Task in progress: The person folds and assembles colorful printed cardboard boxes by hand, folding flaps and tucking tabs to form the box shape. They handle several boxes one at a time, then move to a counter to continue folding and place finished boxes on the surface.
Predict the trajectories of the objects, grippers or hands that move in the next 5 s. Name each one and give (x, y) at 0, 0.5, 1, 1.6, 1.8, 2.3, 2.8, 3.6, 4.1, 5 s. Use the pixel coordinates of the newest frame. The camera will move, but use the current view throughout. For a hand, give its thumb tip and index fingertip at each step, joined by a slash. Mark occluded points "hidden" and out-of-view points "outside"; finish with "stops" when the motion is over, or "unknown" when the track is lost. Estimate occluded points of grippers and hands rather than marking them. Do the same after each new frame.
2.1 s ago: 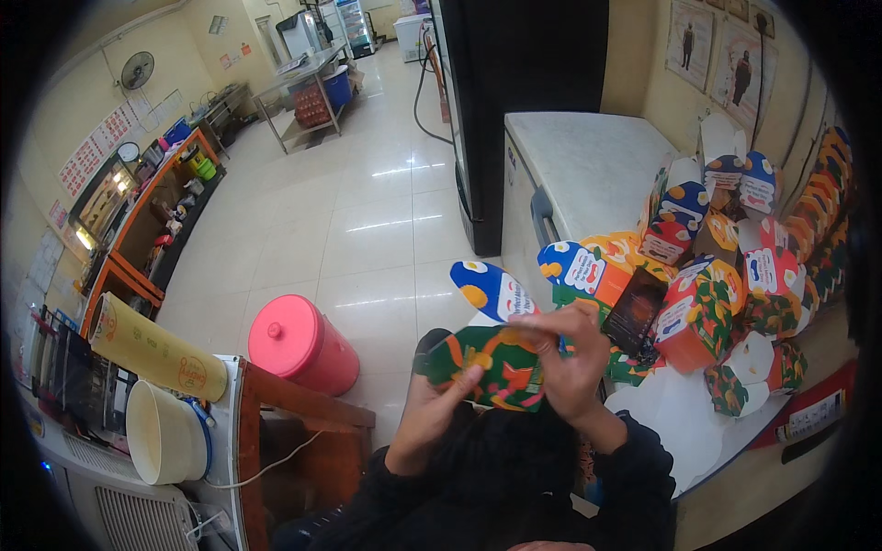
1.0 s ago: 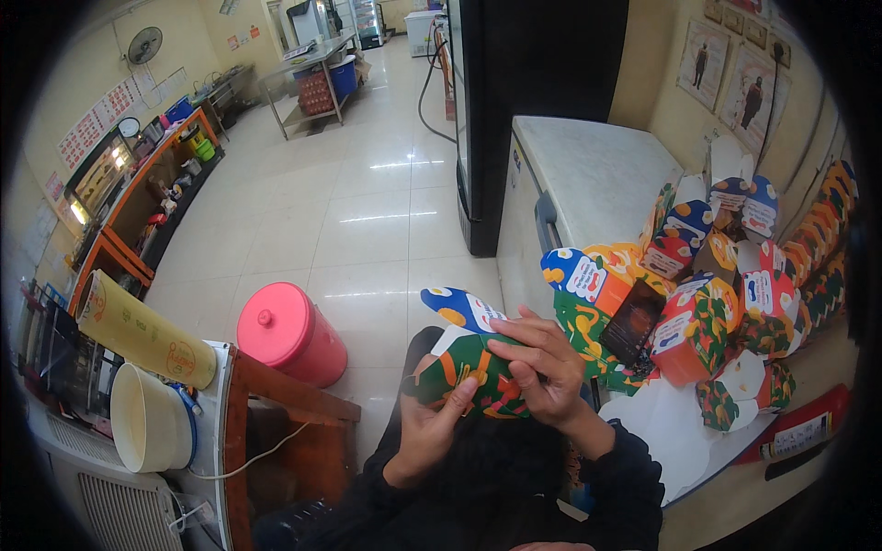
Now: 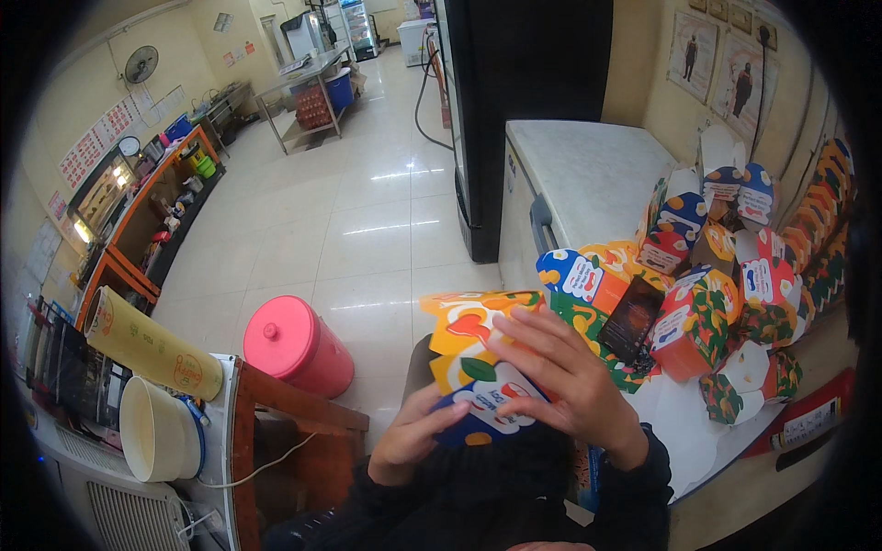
colorful printed cardboard box: (485, 365) (491, 377) (447, 345) (451, 330) (462, 332) (463, 361) (711, 194) (807, 294) stops
colorful printed cardboard box: (675, 424) (675, 424) (675, 424) (675, 424) (675, 424) (675, 424) (675, 424) (675, 424) (671, 435) (547, 362)
left hand: (459, 407)/(479, 378) (420, 390)/(487, 371) (430, 367)/(444, 338) (440, 369)/(449, 353) (450, 377)/(454, 348) (410, 441)/(426, 369) (442, 385)/(442, 321) (525, 429)/(530, 362) (613, 473)/(648, 465) (485, 418)/(516, 384)
right hand: (502, 419)/(493, 354) (489, 363)/(491, 336) (487, 373)/(499, 363) (495, 363)/(517, 355) (494, 361)/(516, 349) (478, 427)/(517, 315) (689, 248)/(781, 205) (822, 307)/(831, 318) (790, 385)/(812, 354) (508, 418)/(507, 358)

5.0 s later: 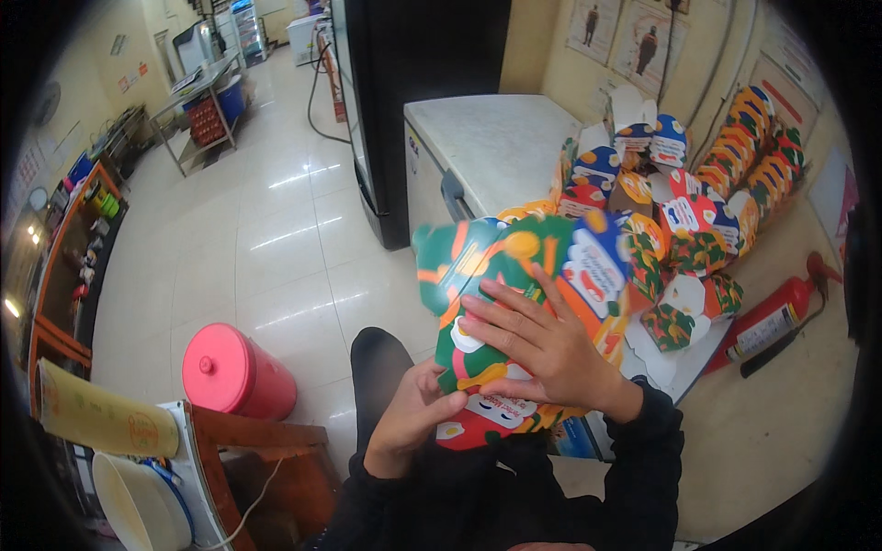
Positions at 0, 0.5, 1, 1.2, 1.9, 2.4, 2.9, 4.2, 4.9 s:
colorful printed cardboard box: (524, 317) (444, 343) (391, 284) (393, 287) (371, 317) (398, 316) (470, 338) (412, 353) (427, 352)
left hand: (460, 393)/(476, 353) (441, 413)/(444, 323) (404, 378)/(389, 337) (394, 370)/(384, 337) (331, 418)/(371, 347) (401, 354)/(399, 320) (402, 408)/(450, 352) (422, 366)/(413, 353) (334, 380)/(390, 331)
right hand: (481, 387)/(466, 329) (482, 306)/(466, 301) (450, 355)/(465, 337) (452, 355)/(470, 345) (453, 368)/(464, 343) (455, 352)/(442, 289) (457, 364)/(450, 357) (443, 351)/(412, 320) (471, 398)/(449, 391)

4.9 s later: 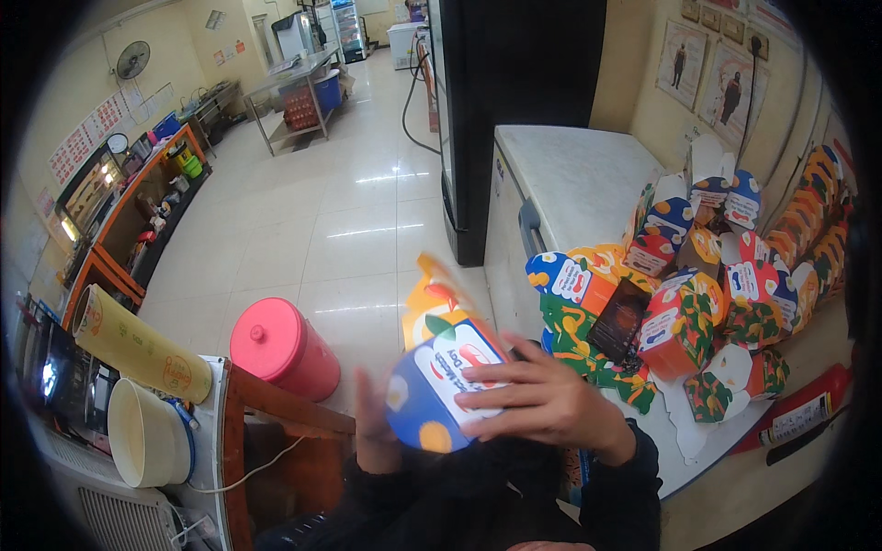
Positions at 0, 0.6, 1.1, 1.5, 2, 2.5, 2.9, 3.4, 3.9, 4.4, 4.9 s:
colorful printed cardboard box: (448, 365) (462, 348) (444, 345) (431, 323) (427, 319) (437, 325) (437, 331) (441, 356) (477, 349) (465, 366) (465, 369)
left hand: (372, 374)/(438, 343) (447, 402)/(485, 383) (423, 379)/(421, 338) (434, 382)/(420, 347) (449, 382)/(440, 354) (440, 381)/(430, 346) (449, 396)/(434, 353) (423, 416)/(448, 359) (478, 425)/(490, 380) (467, 383)/(459, 351) (472, 380)/(470, 355)
right hand: (492, 423)/(473, 410) (475, 394)/(462, 346) (481, 393)/(491, 379) (475, 387)/(490, 375) (481, 368)/(500, 362) (486, 370)/(508, 363) (491, 371)/(514, 356) (478, 402)/(475, 336) (483, 394)/(464, 348) (486, 365)/(478, 355) (481, 382)/(478, 363)

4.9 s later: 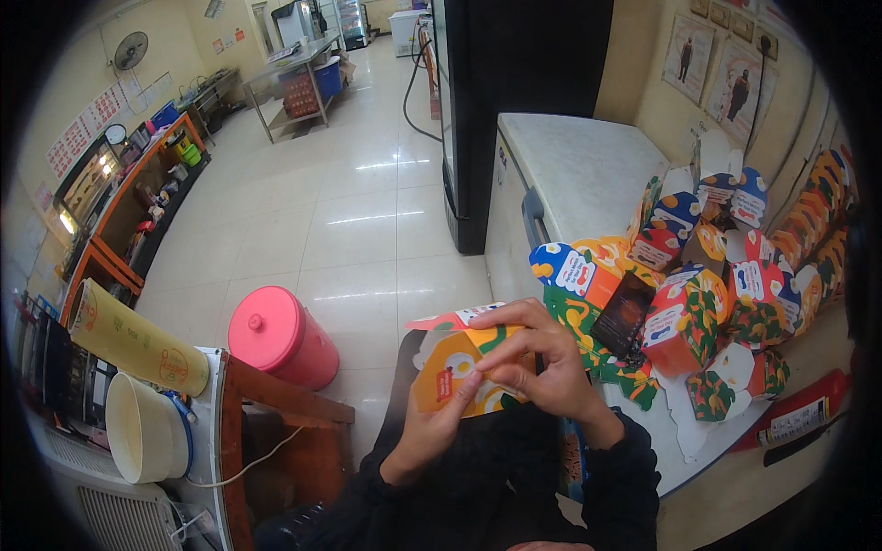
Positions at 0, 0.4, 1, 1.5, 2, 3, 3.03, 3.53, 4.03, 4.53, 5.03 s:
colorful printed cardboard box: (466, 362) (467, 368) (452, 367) (452, 359) (721, 192) (774, 239) stops
colorful printed cardboard box: (690, 424) (690, 424) (690, 424) (690, 424) (690, 424) (691, 379) (691, 376) (721, 406) (624, 480) (636, 420) (470, 274)
open green patterned box with white interior: (736, 382) (736, 382) (736, 382) (736, 382) (736, 382) (736, 382) (736, 382) (736, 382) (736, 382) (736, 382) (716, 413)
left hand: (474, 375)/(471, 348) (479, 376)/(472, 349) (463, 378)/(449, 353) (446, 398)/(441, 367) (437, 372)/(393, 320) (463, 376)/(460, 345) (474, 378)/(473, 348) (546, 426)/(556, 366) (542, 504)/(594, 472) (537, 443)/(543, 441) (393, 347)/(393, 333)
right hand: (484, 378)/(481, 358) (481, 356)/(470, 325) (478, 361)/(456, 327) (483, 384)/(471, 350) (702, 228)/(771, 184) (684, 409)/(690, 401) (688, 408)/(694, 400) (748, 426)/(765, 414) (659, 470)/(682, 459) (716, 411)/(745, 394) (694, 436)/(740, 431)

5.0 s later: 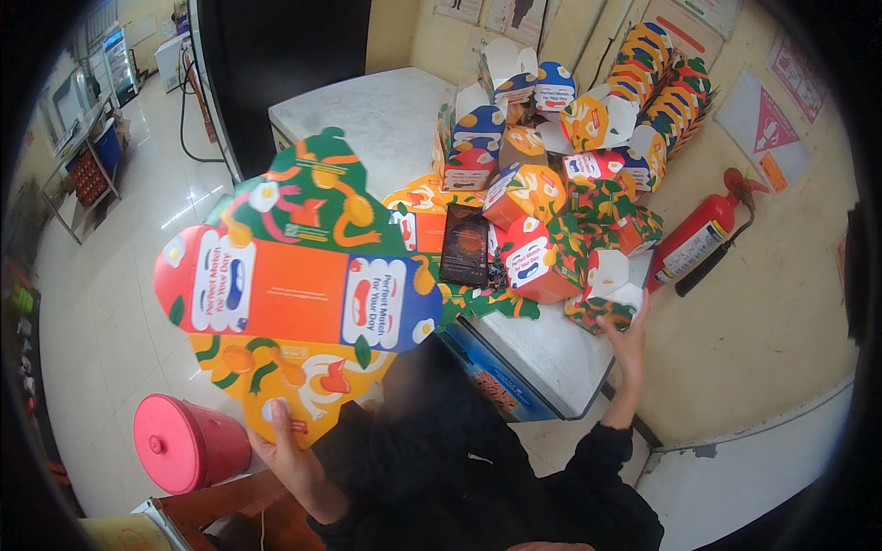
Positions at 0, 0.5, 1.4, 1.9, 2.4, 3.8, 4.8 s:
colorful printed cardboard box: (299, 289) (392, 300) (385, 383) (347, 379) (365, 412) (348, 354) (292, 364)
open green patterned box with white interior: (611, 289) (625, 263) (631, 256) stops
left hand: (271, 404)/(263, 389) (355, 393)/(352, 374) (366, 414)/(362, 383) (358, 400)/(335, 373) (367, 405)/(343, 380) (389, 410)/(378, 375) (341, 405)/(315, 382)
right hand: (602, 318)/(644, 291) (621, 283)/(653, 249) (370, 368)/(351, 356) (374, 390)/(348, 372) (367, 367)/(339, 356) (374, 409)/(339, 370) (366, 373)/(381, 355)

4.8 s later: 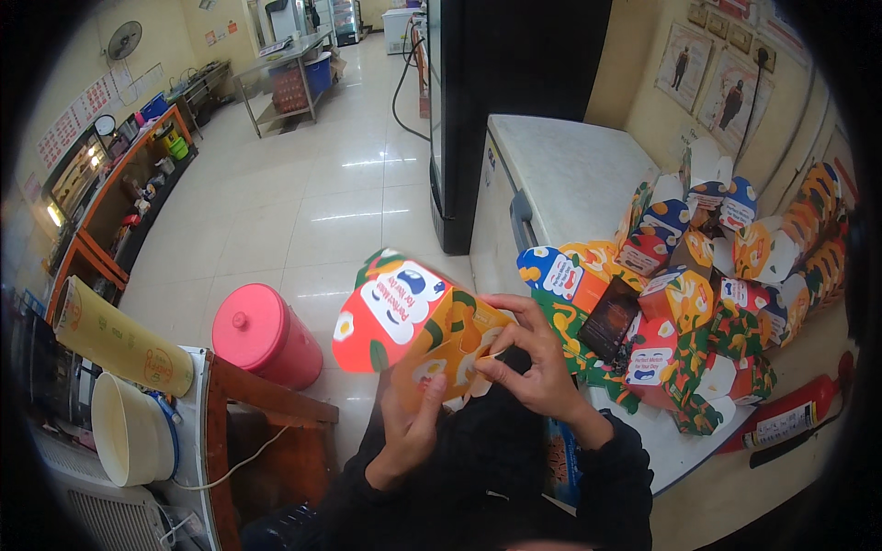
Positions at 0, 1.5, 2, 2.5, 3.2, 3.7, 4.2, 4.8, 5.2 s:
colorful printed cardboard box: (425, 328) (477, 362) (451, 374) (442, 321) (438, 337) (446, 345) (484, 381) (463, 383) (463, 390)
left hand: (441, 381)/(432, 352) (446, 394)/(476, 373) (394, 392)/(448, 347) (433, 386)/(447, 366) (418, 405)/(432, 347) (439, 384)/(433, 346) (410, 443)/(479, 390) (465, 395)/(464, 368) (466, 396)/(468, 371)
right hand: (480, 367)/(500, 360) (469, 392)/(464, 320) (476, 402)/(481, 386) (482, 372)/(500, 366) (482, 383)/(500, 367) (480, 392)/(485, 317) (483, 404)/(481, 383) (476, 387)/(472, 362) (480, 371)/(471, 350)

